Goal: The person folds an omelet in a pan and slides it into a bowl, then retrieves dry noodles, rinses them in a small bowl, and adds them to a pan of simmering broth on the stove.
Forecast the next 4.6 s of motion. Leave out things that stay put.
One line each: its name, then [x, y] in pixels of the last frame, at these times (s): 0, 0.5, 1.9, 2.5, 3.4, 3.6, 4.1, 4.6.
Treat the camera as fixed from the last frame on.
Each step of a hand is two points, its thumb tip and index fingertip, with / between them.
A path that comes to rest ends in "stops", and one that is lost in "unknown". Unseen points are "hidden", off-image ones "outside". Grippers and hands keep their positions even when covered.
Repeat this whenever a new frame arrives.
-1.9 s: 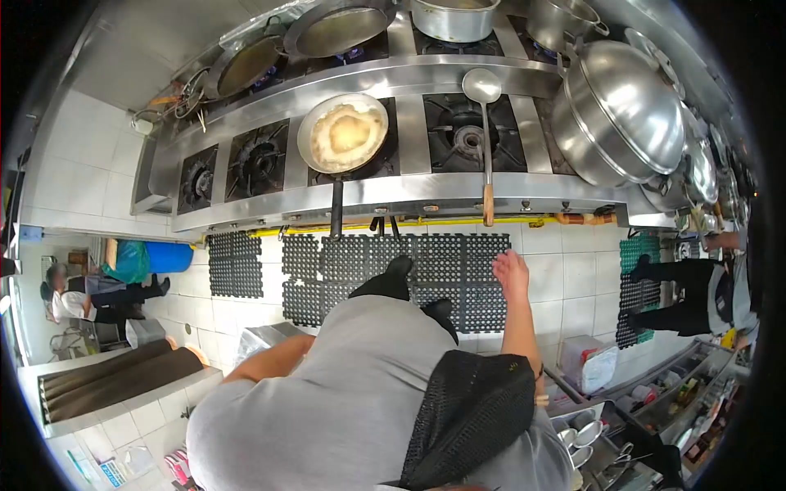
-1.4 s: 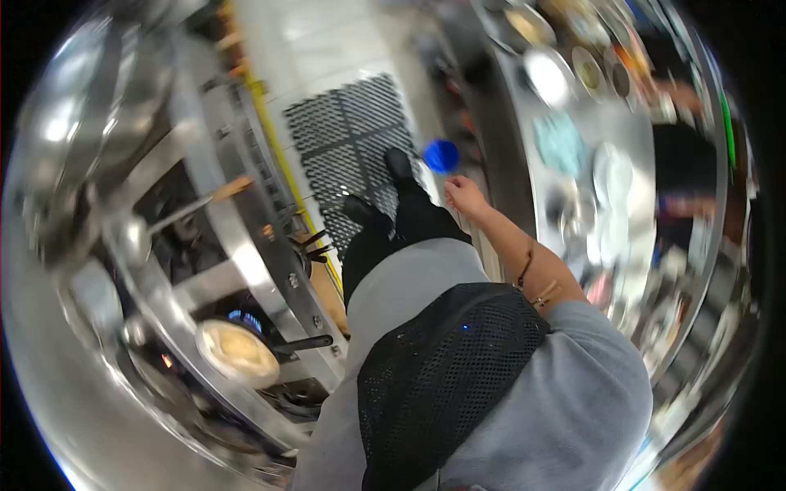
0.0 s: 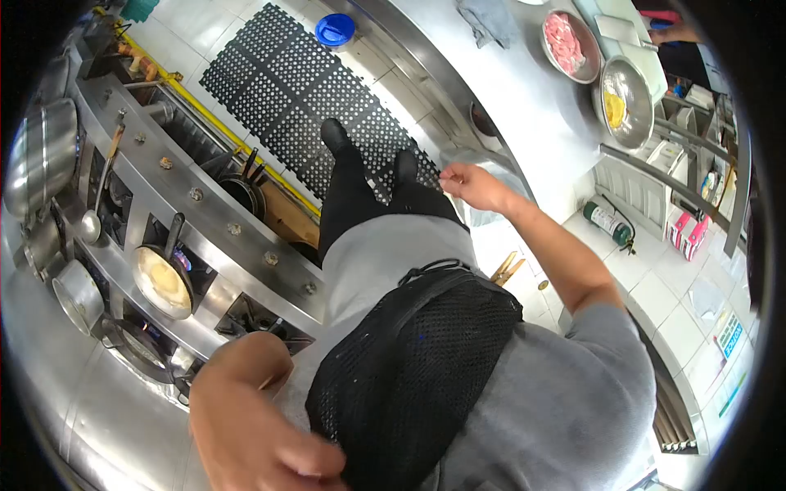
left hand: [309, 490]/[301, 489] [385, 80]/[390, 84] [378, 123]/[387, 132] [389, 112]/[388, 113] [418, 126]/[419, 116] [432, 136]/[433, 130] [435, 142]/[438, 133] [436, 142]/[438, 132]
right hand: [444, 185]/[444, 181] [436, 146]/[441, 137] [449, 147]/[455, 134] [441, 136]/[446, 128] [445, 122]/[456, 120] [443, 124]/[449, 129] [449, 121]/[451, 127] [455, 120]/[452, 126]

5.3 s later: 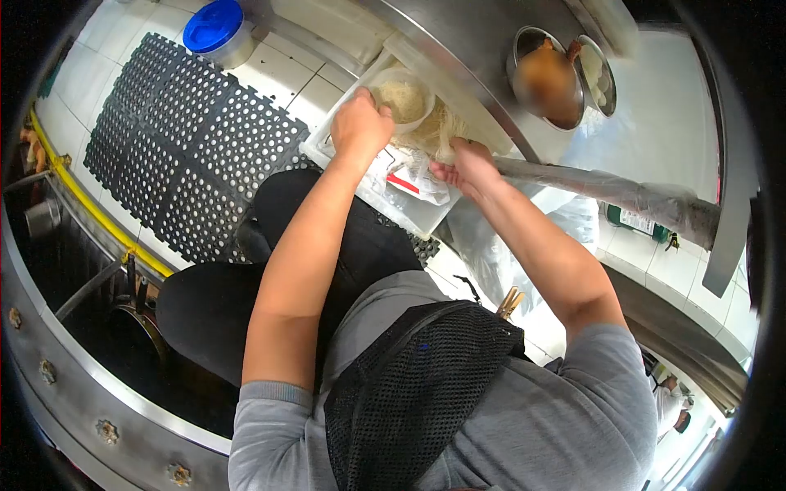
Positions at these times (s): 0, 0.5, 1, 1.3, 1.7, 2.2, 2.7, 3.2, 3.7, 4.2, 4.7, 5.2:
translucent white plastic storage drawer: [393, 145] [393, 145] [393, 145] [393, 145] [393, 145] [393, 145] [393, 145] [393, 145] [393, 145] [392, 141] [396, 127] [410, 95]
round clear plastic bowl: [400, 101] [397, 99] [396, 125] [396, 134] [393, 137] [387, 132] [335, 101] [232, 100] [180, 97] [67, 183] [22, 236] [40, 246]
bundle of thin dry noodles: [447, 133] [455, 150] [410, 128] [394, 120] [386, 121] [384, 123] [337, 79] [222, 99] [161, 96] [45, 196] hidden [25, 257]
left hand: [387, 110]/[373, 107] [380, 113]/[368, 117] [380, 122]/[371, 123] [385, 136]/[381, 110] [382, 136]/[382, 110] [376, 133]/[379, 106] [322, 93]/[333, 70] [185, 96]/[201, 77] [129, 108]/[147, 94] [21, 217]/[39, 195] unknown
right hand: [454, 138]/[446, 141] [481, 152]/[469, 163] [442, 119]/[449, 132] [399, 132]/[412, 124] [392, 128]/[400, 123] [396, 127]/[396, 113] [339, 99]/[351, 38] [394, 99]/[410, 67] [408, 115]/[447, 72] [418, 115]/[440, 81] [413, 110]/[443, 75] [427, 129]/[444, 98]

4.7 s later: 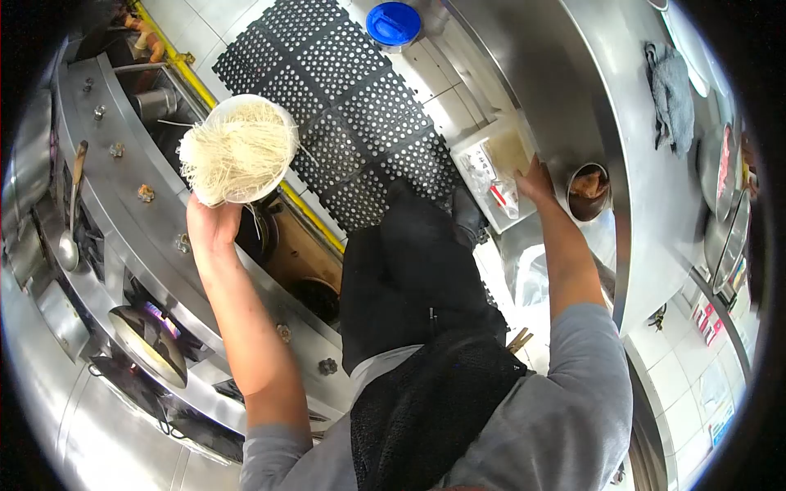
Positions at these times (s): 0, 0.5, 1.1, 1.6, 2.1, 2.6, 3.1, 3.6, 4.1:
translucent white plastic storage drawer: [500, 172] [514, 148] hidden hidden hidden hidden hidden hidden hidden
round clear plastic bowl: [247, 147] [272, 161] [282, 279] [263, 438] [322, 455] outside outside outside outside
bundle of thin dry noodles: [233, 153] [262, 167] [268, 279] [263, 467] [326, 468] outside outside outside [447, 490]
left hand: [205, 169]/[221, 151] [231, 178]/[245, 161] [245, 304]/[235, 253] [262, 454]/[228, 416] [334, 467]/[309, 450] outside outside outside outside
right hand: [513, 170]/[537, 153] [515, 175]/[533, 160] [282, 167]/[262, 124] outside/[245, 489] [325, 474]/[328, 486] outside outside outside [445, 490]/outside

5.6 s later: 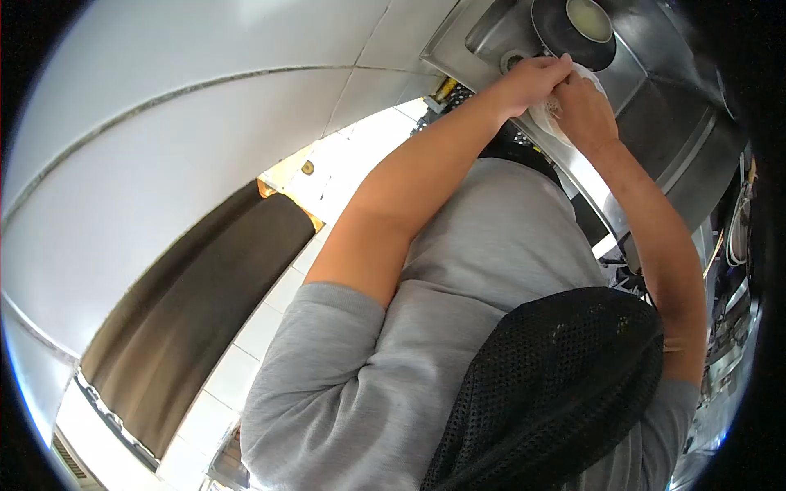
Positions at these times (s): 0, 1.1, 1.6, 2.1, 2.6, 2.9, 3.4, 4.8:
round clear plastic bowl: [565, 104] [573, 116] [576, 115] [578, 114] [589, 120] [584, 123] [587, 132] [594, 115]
bundle of thin dry noodles: [559, 107] [560, 121] [571, 115] [569, 122] [585, 116] [582, 127] [589, 137] [593, 117]
left hand: [569, 61]/[577, 80] [574, 63]/[579, 88] [579, 64]/[582, 88] [578, 65]/[580, 83] [589, 73]/[595, 93] [588, 76]/[594, 100] [594, 76]/[601, 94] [585, 67]/[589, 81]
right hand: [562, 99]/[557, 87] [565, 111]/[556, 96] [584, 119]/[587, 104] [577, 127]/[555, 97] [584, 126]/[591, 97] [593, 134]/[571, 104] [589, 113]/[589, 88] [612, 138]/[601, 94]

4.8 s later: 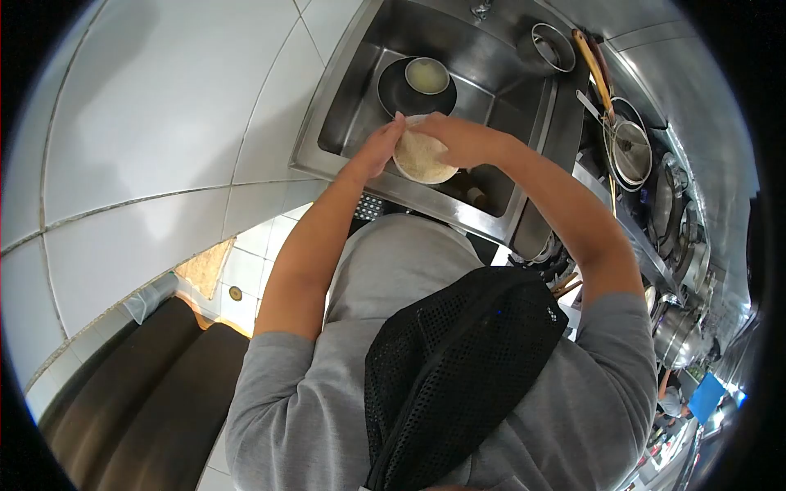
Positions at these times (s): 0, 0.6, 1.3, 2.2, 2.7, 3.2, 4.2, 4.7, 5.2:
round clear plastic bowl: [426, 150] [431, 146] [430, 147] [452, 134] [477, 214] [518, 389] [564, 435] [590, 427] [614, 413]
bundle of thin dry noodles: [421, 151] [426, 149] [422, 153] [437, 137] [469, 215] [517, 388] [566, 432] [593, 424] [617, 410]
left hand: [400, 114]/[416, 125] [409, 114]/[423, 123] [409, 115]/[422, 124] [415, 105]/[431, 109] [459, 176]/[471, 181] [540, 374]/[534, 372] [580, 431]/[570, 432] [604, 421]/[596, 421] [626, 407]/[620, 407]
right hand: [438, 158]/[417, 129] [430, 143]/[428, 125] [428, 151]/[413, 139] [436, 136]/[431, 121] [462, 237]/[484, 200] [514, 397]/[527, 387] [564, 433]/[573, 432] [590, 424]/[596, 424] [613, 411]/[619, 409]

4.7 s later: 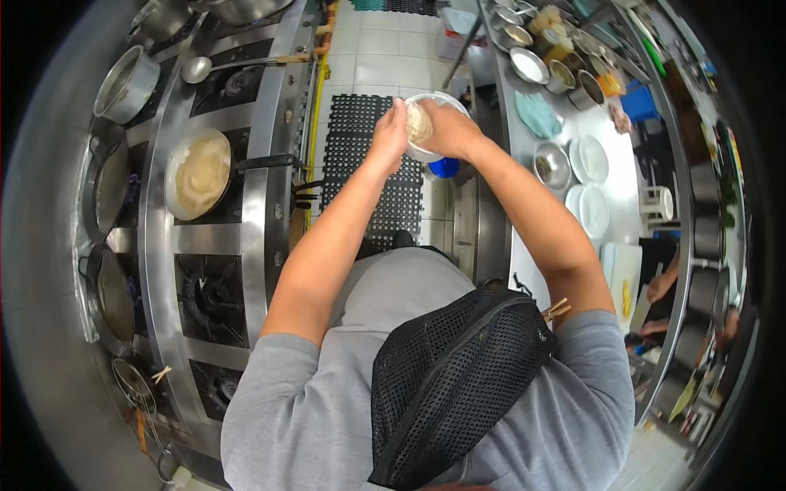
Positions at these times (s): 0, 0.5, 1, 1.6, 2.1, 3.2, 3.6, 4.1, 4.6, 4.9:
round clear plastic bowl: [432, 126] [391, 41] [363, 7] [321, 16] [223, 109] [183, 174] [188, 194] [172, 162] [181, 189] [181, 192]
bundle of thin dry noodles: [420, 123] [379, 41] [357, 6] [321, 16] [222, 110] [180, 180] [186, 199] [160, 161] [135, 156] [158, 184]
left hand: [396, 101]/[416, 107] [358, 24]/[374, 31] outside/[349, 3] [289, 20]/[304, 18] [190, 133]/[201, 118] [174, 211]/[175, 194] [180, 234]/[180, 218] [156, 201]/[161, 187] [171, 227]/[175, 213] [177, 235]/[177, 220]
right hand: [417, 146]/[422, 107] [383, 56]/[380, 30] [363, 10]/outside [327, 9]/[304, 13] [234, 96]/[199, 114] [185, 164]/[166, 192] [187, 182]/[174, 208] [154, 156]/[142, 172] [133, 156]/[125, 168] [156, 185]/[146, 200]

